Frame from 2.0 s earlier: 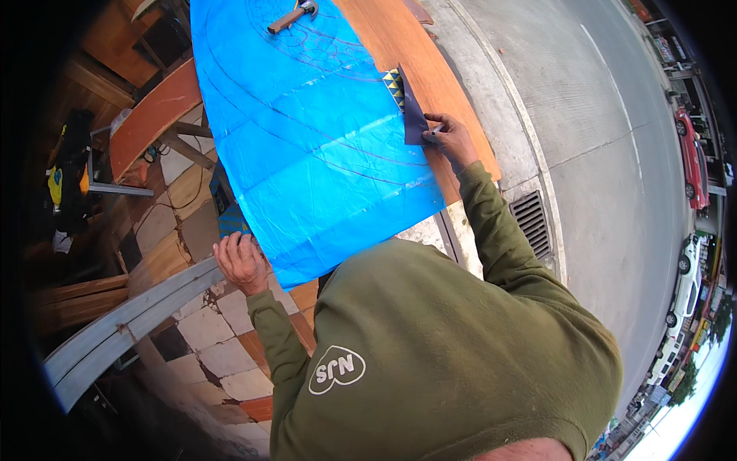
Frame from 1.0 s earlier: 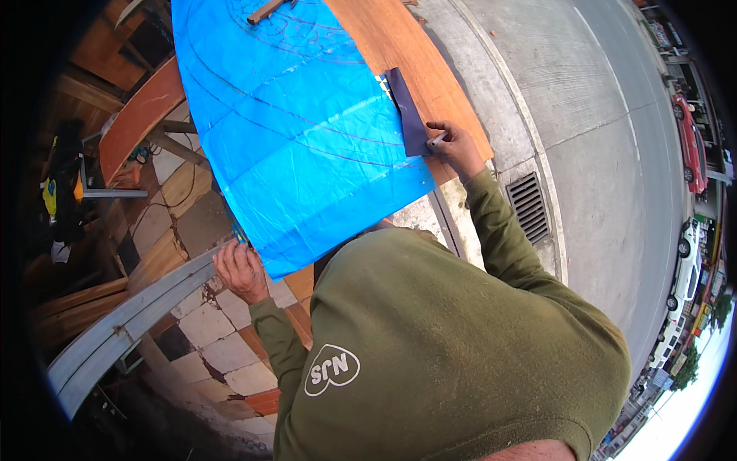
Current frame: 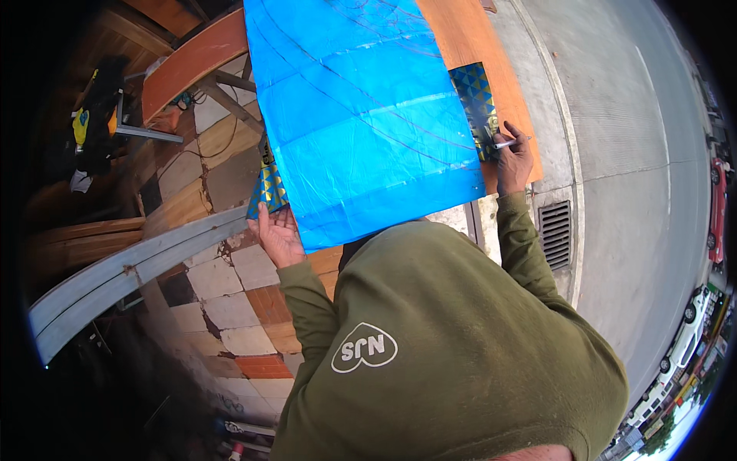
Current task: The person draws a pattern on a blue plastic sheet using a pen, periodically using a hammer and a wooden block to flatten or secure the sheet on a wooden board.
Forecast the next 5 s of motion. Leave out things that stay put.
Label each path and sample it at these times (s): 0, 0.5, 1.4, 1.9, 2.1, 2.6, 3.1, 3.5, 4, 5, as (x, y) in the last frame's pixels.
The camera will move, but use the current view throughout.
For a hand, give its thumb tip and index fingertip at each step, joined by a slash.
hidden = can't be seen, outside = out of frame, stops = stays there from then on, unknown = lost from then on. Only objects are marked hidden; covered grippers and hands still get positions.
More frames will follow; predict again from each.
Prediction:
grey ballpoint pen: (506, 144) (515, 146) (512, 159) (510, 163) (510, 156) (443, 196) (362, 228) (342, 236) (329, 212) (338, 221)
carbon paper with blue and yellow triangle pattern: (476, 109) (480, 115) (479, 125) (480, 128) (479, 125) (482, 128) (477, 131) stops
left hand: (256, 209)/(255, 207) (265, 212)/(246, 215) (261, 222)/(240, 229) (258, 222)/(237, 226) (259, 219)/(240, 221) (282, 227)/(267, 226) (309, 232)/(305, 239) (312, 235)/(310, 240) (258, 222)/(260, 213) (314, 217)/(312, 213)
right hand: (497, 136)/(504, 123) (506, 139)/(515, 127) (503, 150)/(509, 140) (502, 155)/(508, 145) (502, 149)/(509, 139) (424, 204)/(423, 184) (361, 245)/(344, 231) (331, 253)/(326, 227) (310, 218)/(313, 201) (320, 220)/(325, 204)

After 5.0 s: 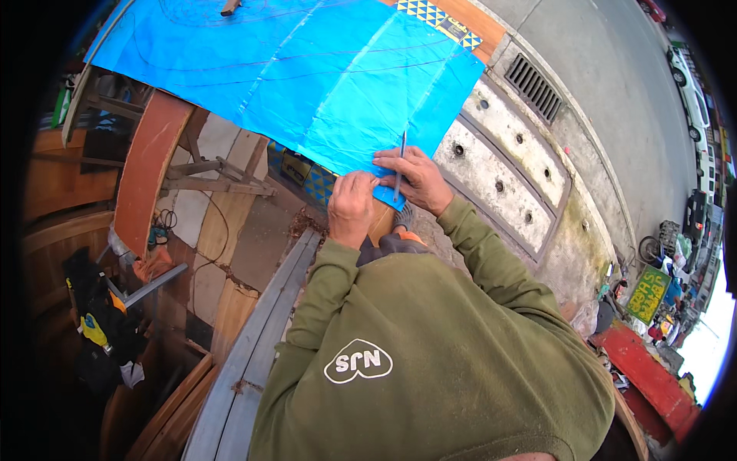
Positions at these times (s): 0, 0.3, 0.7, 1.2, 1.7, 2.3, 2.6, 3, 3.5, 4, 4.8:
claw hammer with wooden handle: (231, 6) (231, 6) (231, 6) outside outside (368, 46) (409, 132) (395, 138) (400, 115) (427, 182) (396, 132)
grey ballpoint pen: (400, 166) (406, 152) (377, 92) (299, 12) outside (409, 45) (425, 120) (402, 119) (427, 149) (449, 179) (412, 126)
left hand: (375, 182)/(371, 179) (375, 183)/(371, 175) (373, 188)/(369, 178) (381, 196)/(381, 185) (374, 201)/(377, 183) (377, 195)/(377, 181) (391, 198)/(353, 173) (394, 195)/(347, 173) unknown
right hand: (383, 181)/(377, 160) (388, 161)/(381, 136) (356, 91)/(351, 84) (230, 2)/outside outside (372, 51)/(364, 50) (401, 132)/(415, 141) (386, 138)/(399, 134) (395, 116)/(408, 130) (424, 174)/(413, 184) (393, 125)/(393, 139)

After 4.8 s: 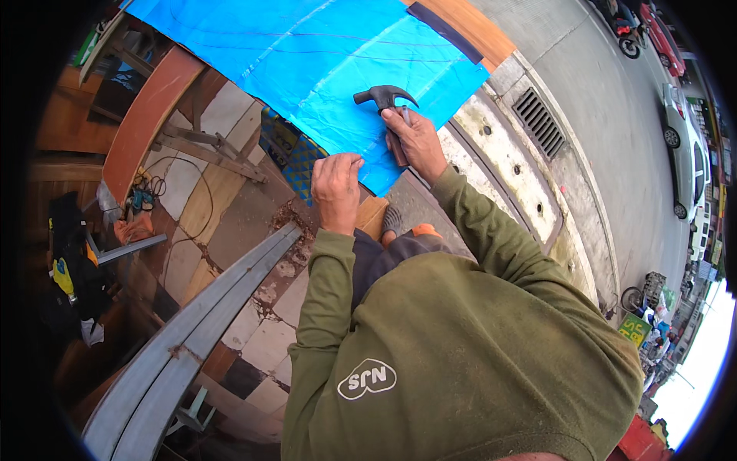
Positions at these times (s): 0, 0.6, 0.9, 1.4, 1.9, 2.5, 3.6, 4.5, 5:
claw hammer with wooden handle: (389, 118) (387, 120) (392, 119) (427, 164) (415, 195) (414, 193) (435, 152) (138, 112) (138, 109)
grey ballpoint pen: (407, 116) (393, 118) (395, 115) (431, 176) (420, 215) (429, 227) (455, 176) (406, 101) (446, 63)
left hand: (361, 162)/(357, 158) (374, 177)/(369, 177) (373, 174)/(367, 173) (375, 179)/(371, 178) (374, 182)/(367, 180) (375, 184)/(369, 179) (374, 186)/(371, 176) (145, 109)/(148, 117) (134, 129)/(128, 136)
right hand: (387, 111)/(386, 127) (377, 118)/(378, 130) (379, 115)/(381, 129) (414, 176)/(418, 169) (406, 210)/(413, 194) (409, 212)/(412, 183) (425, 168)/(430, 166) (380, 88)/(379, 89) (449, 52)/(464, 41)

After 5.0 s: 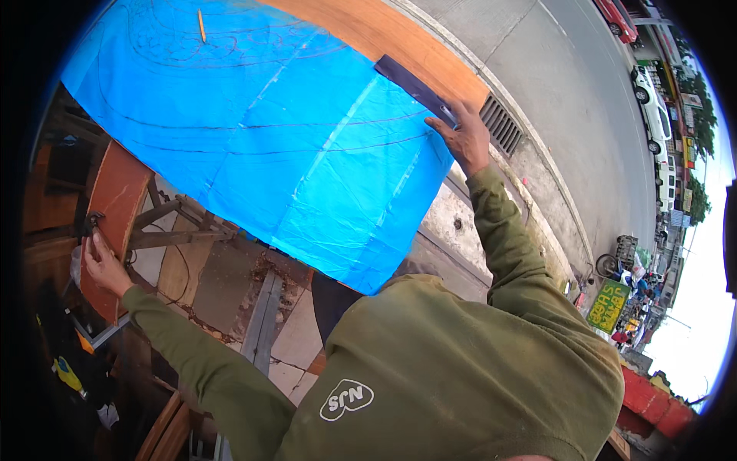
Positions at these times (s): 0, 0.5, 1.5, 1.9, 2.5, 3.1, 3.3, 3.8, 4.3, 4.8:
grey ballpoint pen: (424, 140) (440, 94) (448, 75) (452, 80) (458, 83) (460, 88) stops
carbon paper with blue and yellow triangle pattern: (416, 90) (399, 73) (420, 81) (418, 83) (420, 84) (415, 81) (416, 81) (416, 80) (414, 80) (406, 81)
left hand: (93, 247)/(88, 250) (297, 296)/(318, 267) (305, 290)/(267, 306) (317, 300)/(277, 314) (322, 307)/(284, 323) (326, 294)/(285, 310) (327, 296)/(287, 311) (335, 300)/(297, 313) (334, 303)/(299, 314) (332, 305)/(300, 311)
right hand: (424, 119)/(439, 99) (437, 97)/(433, 84) (440, 80)/(437, 67) (444, 87)/(440, 76) (446, 89)/(441, 78) (449, 98)/(444, 81) stops

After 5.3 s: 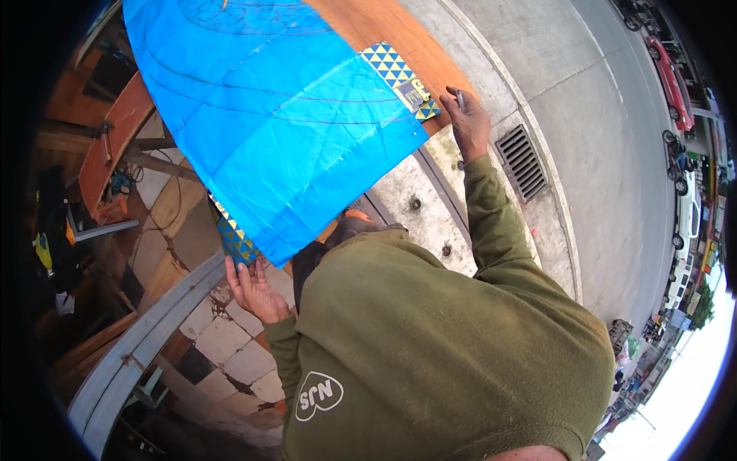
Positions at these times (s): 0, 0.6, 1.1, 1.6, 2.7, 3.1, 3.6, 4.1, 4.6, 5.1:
grey ballpoint pen: (459, 99) (473, 115) (492, 151) (471, 89) (435, 75) (392, 28) (320, 45) outside (316, 42) (289, 72)
left hand: (239, 267)/(228, 257) (223, 280)/(212, 273) (312, 193)/(305, 167) (323, 175)/(310, 162) (306, 132)/(274, 122) (295, 133)/(265, 123) (289, 135)/(260, 125) (285, 122)/(261, 113) (290, 121)/(261, 111) (296, 116)/(262, 109)
right hand: (441, 99)/(449, 92) (461, 108)/(454, 106) (508, 138)/(480, 140) (465, 87)/(459, 85) (421, 82)/(416, 77) (382, 35)/(374, 33) (314, 59)/(306, 62) outside (308, 56)/(302, 59) (287, 91)/(284, 93)

